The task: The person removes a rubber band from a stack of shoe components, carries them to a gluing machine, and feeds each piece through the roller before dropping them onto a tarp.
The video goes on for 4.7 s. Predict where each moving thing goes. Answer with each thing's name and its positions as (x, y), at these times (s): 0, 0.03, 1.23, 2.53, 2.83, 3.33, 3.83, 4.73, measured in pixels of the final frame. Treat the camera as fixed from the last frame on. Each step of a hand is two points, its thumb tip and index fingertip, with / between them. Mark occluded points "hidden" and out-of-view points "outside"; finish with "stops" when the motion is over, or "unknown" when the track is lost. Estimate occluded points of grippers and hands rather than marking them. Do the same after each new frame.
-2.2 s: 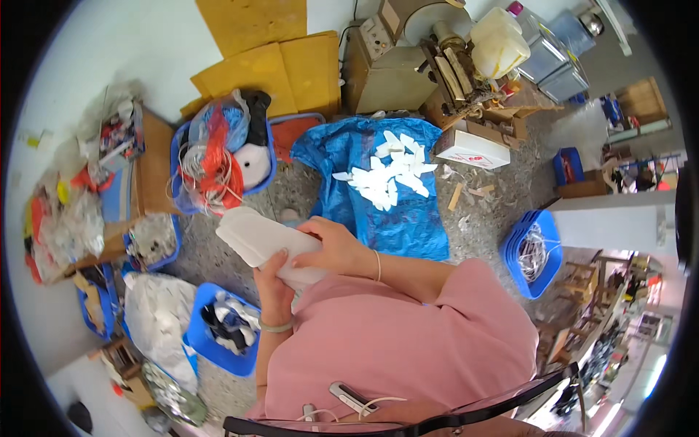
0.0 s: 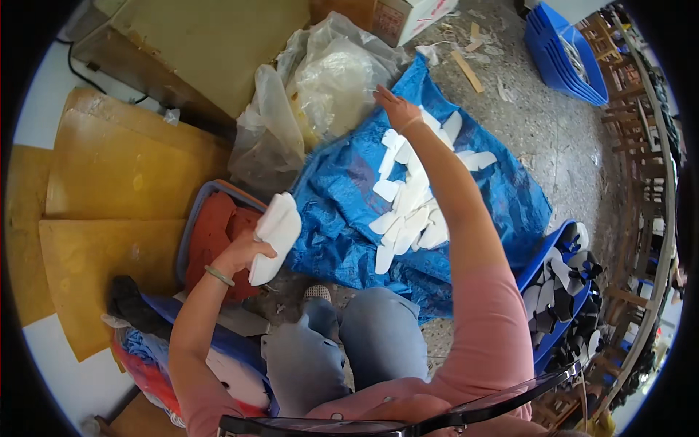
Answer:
stack of white shoe pieces: (276, 236) (281, 238) (289, 73) hidden hidden hidden hidden hidden
blue tarp: (410, 202) (414, 204) (387, 125) hidden hidden hidden hidden hidden
left hand: (272, 251)/(277, 239) (274, 254)/(279, 241) (281, 92)/(276, 86) unknown
right hand: (391, 114)/(384, 103) (391, 111)/(384, 102) (374, 1)/outside unknown

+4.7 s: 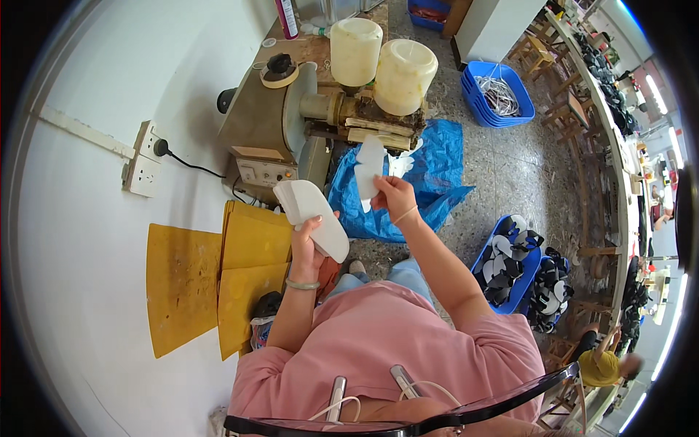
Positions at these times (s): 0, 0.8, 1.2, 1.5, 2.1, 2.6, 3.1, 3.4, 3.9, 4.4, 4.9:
stack of white shoe pieces: (312, 217) (317, 225) (315, 231) (324, 232) (311, 233) (315, 231) (322, 225) (306, 223) (315, 226) (316, 227) (311, 223)
flat white shoe piece: hidden (375, 188) (393, 152) (393, 141) hidden hidden hidden hidden hidden hidden hidden
flat white shoe piece: hidden hidden hidden hidden (367, 152) (369, 135) hidden hidden hidden hidden hidden
flat white shoe piece: hidden hidden hidden hidden hidden (376, 181) (389, 145) hidden hidden hidden hidden
flat white shoe piece: hidden hidden hidden hidden hidden hidden hidden (364, 171) (367, 138) hidden hidden
flat white shoe piece: hidden hidden hidden hidden hidden hidden hidden hidden (332, 226) (389, 152) hidden
left hand: (318, 219)/(321, 206) (321, 227)/(324, 215) (323, 232)/(322, 220) (327, 236)/(328, 226) (315, 235)/(316, 225) (318, 231)/(322, 220) (326, 224)/(323, 215) (311, 225)/(312, 213) (322, 227)/(323, 218) (323, 227)/(321, 216) (312, 221)/(316, 211)
right hand: (377, 178)/(374, 185) (374, 220)/(372, 224) (392, 168)/(387, 176) (350, 251)/(354, 250) (368, 167)/(363, 174) (377, 200)/(375, 206) (348, 242)/(353, 238) (366, 185)/(365, 194) (348, 244)/(352, 242) (385, 171)/(380, 180) (368, 191)/(367, 200)

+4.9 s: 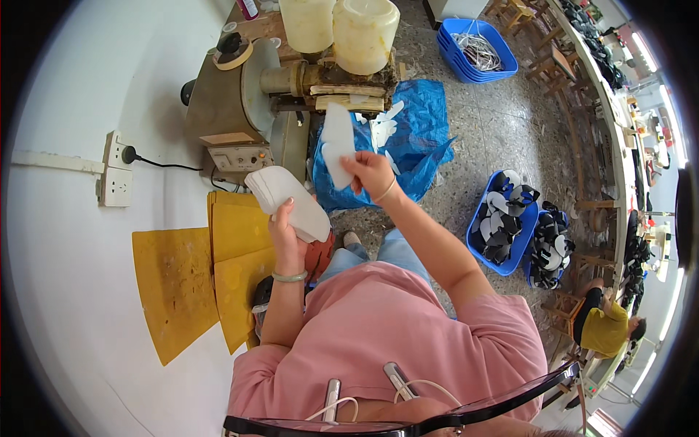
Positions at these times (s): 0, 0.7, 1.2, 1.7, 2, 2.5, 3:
stack of white shoe pieces: (288, 202) (299, 200) (303, 198) (287, 204) (298, 199) (296, 196) (289, 198)
flat white shoe piece: (339, 144) (340, 101) hidden hidden hidden hidden hidden
flat white shoe piece: hidden (354, 144) (364, 110) hidden hidden hidden hidden
left hand: (288, 201)/(293, 189) (298, 200)/(304, 190) (307, 197)/(303, 188) (292, 204)/(291, 192) (298, 200)/(299, 189) (302, 195)/(299, 186) (294, 196)/(298, 186)
right hand: (343, 160)/(344, 169) (359, 167)/(357, 178) (336, 195)/(338, 196) (348, 128)/(346, 136) (331, 209)/(334, 208) (368, 129)/(364, 136) (349, 141)/(348, 150)

